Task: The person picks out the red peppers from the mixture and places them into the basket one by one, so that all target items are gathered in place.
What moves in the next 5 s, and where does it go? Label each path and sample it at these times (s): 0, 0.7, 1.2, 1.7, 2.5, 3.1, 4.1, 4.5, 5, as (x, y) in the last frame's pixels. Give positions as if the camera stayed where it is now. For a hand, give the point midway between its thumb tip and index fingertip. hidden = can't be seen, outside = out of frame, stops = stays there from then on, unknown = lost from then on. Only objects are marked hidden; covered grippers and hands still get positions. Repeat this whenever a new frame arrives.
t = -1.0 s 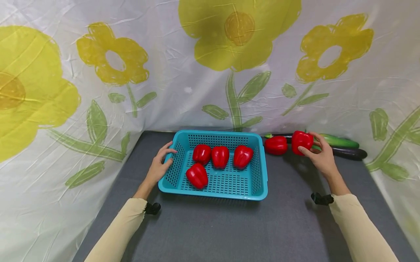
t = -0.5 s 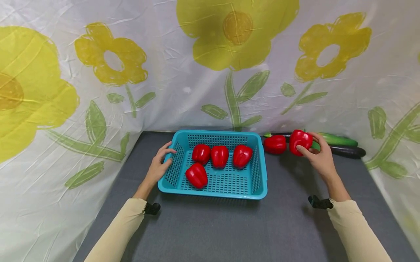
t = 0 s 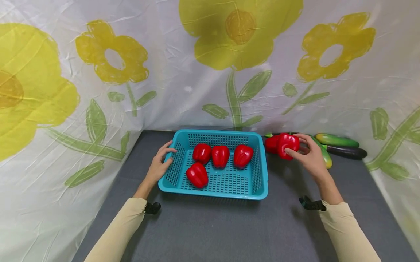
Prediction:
red bell pepper: (288, 146) (267, 145) (255, 147) (242, 151) (227, 161) (222, 169) (222, 180) (227, 180) (227, 180)
right hand: (284, 142) (265, 141) (251, 141) (239, 145) (223, 154) (219, 161) (219, 165) (225, 158) (234, 155)

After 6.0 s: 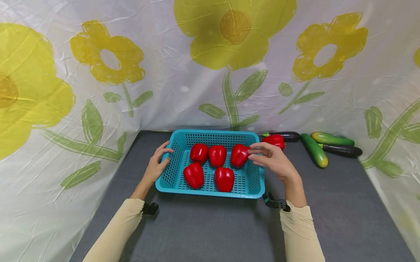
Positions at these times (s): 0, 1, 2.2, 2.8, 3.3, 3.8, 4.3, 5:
right hand: (246, 152) (268, 157) (276, 148) (277, 145) (274, 142) stops

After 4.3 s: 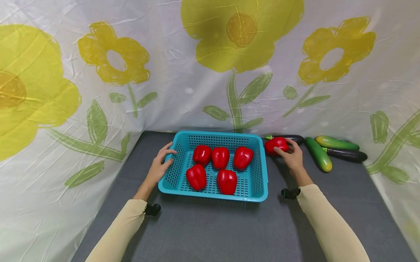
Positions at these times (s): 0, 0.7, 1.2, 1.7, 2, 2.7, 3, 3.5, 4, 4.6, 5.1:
red bell pepper: (276, 146) (280, 147) (282, 148) (280, 145) (282, 142) (273, 137) (270, 136) (262, 137) (256, 142) (245, 154) (245, 162)
right hand: (275, 143) (278, 144) (278, 144) (278, 143) (279, 139) (271, 133) (267, 133) (259, 134) (253, 138) (243, 148) (243, 156)

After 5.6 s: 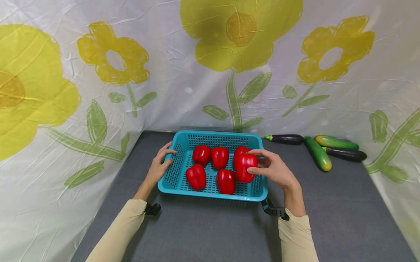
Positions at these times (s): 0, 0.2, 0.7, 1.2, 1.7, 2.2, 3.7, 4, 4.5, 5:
red bell pepper: (246, 167) (246, 169) (247, 171) (248, 174) (249, 176) (246, 185) (246, 185) (245, 184) stops
right hand: (243, 161) (243, 163) (243, 165) (245, 168) (245, 170) (249, 168) (237, 178) (235, 176) (235, 171) unknown

